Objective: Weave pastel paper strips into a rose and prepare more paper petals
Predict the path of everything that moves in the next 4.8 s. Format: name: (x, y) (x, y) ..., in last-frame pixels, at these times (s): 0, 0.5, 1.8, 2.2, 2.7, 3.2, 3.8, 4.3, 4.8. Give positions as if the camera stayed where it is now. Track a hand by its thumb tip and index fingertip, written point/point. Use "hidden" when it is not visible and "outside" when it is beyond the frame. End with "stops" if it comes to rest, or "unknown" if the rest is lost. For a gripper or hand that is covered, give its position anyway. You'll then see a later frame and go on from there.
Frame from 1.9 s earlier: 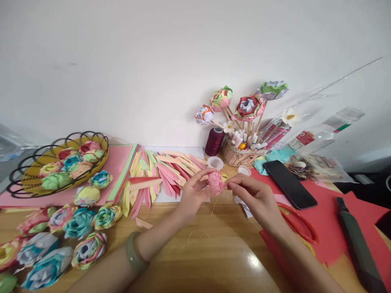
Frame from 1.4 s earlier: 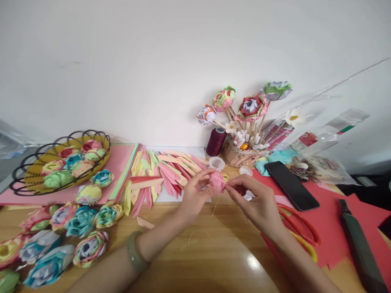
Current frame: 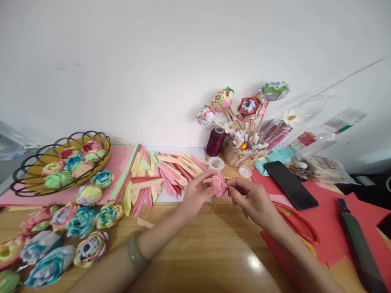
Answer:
left hand: (220, 187)/(218, 173) (220, 188)/(218, 173) (223, 192)/(220, 176) (225, 196)/(222, 178) (225, 196)/(222, 178) (225, 196)/(222, 177) (226, 198)/(224, 179) (222, 189)/(220, 173) (220, 189)/(217, 171)

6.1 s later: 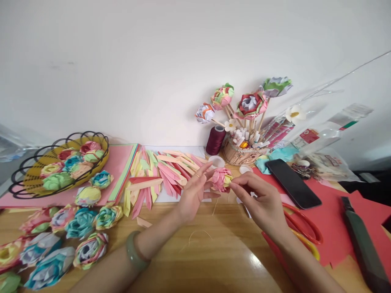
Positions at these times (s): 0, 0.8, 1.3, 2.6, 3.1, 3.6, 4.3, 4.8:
left hand: (209, 177)/(214, 164) (212, 185)/(216, 166) (210, 186)/(217, 167) (220, 187)/(216, 168) (220, 186)/(215, 168) (219, 186)/(214, 168) (223, 191)/(217, 170) (220, 189)/(215, 170)
right hand: (231, 184)/(229, 188) (240, 182)/(237, 182) (240, 183)/(237, 182) (231, 182)/(227, 187) (229, 182)/(226, 186) (227, 182)/(225, 186) (226, 182)/(229, 190) (226, 183)/(227, 188)

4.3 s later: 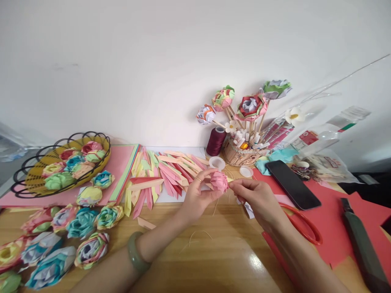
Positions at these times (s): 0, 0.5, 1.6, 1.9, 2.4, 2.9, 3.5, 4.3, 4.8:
right hand: (227, 183)/(230, 191) (227, 184)/(227, 188) (229, 185)/(227, 187) (227, 182)/(227, 188) (228, 180)/(230, 190) (227, 182)/(226, 184) (228, 186)/(230, 190) (228, 188)/(224, 185) (229, 185)/(226, 187)

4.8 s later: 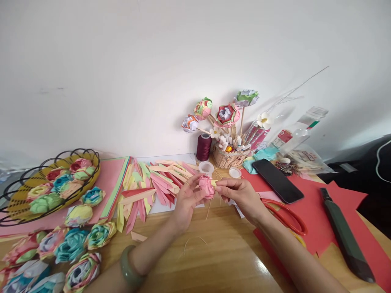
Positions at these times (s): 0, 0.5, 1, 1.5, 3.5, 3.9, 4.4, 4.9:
left hand: (207, 189)/(203, 175) (209, 191)/(201, 175) (211, 193)/(202, 177) (213, 196)/(205, 180) stops

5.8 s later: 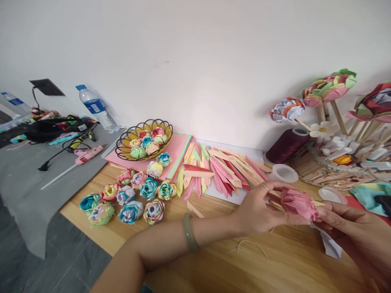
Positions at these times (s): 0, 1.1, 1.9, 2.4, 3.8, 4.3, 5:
left hand: (321, 229)/(299, 190) (314, 222)/(296, 190) (295, 193)/(295, 183) (289, 188)/(302, 195) (141, 120)/(145, 118) (133, 121)/(139, 121) (155, 126)/(158, 128)
right hand: (310, 223)/(315, 211) (307, 215)/(308, 211) (325, 212)/(314, 196) (313, 214)/(313, 199) (239, 163)/(239, 154) (134, 148)/(135, 149) (133, 149)/(133, 150)

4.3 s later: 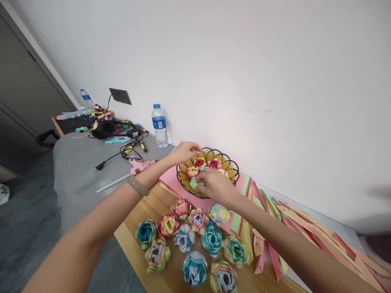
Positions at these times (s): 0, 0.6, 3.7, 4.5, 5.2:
yellow and black basket of paper flowers: (207, 172) (207, 173) (216, 165) (205, 162) (225, 172)
left hand: (199, 152)/(203, 153) (215, 160)/(216, 162) (221, 138)/(221, 138) (197, 162)/(194, 159) (212, 173)/(207, 169)
right hand: (199, 185)/(199, 185) (201, 187)/(201, 188) (242, 176)/(238, 174) outside (280, 235)/(274, 216)

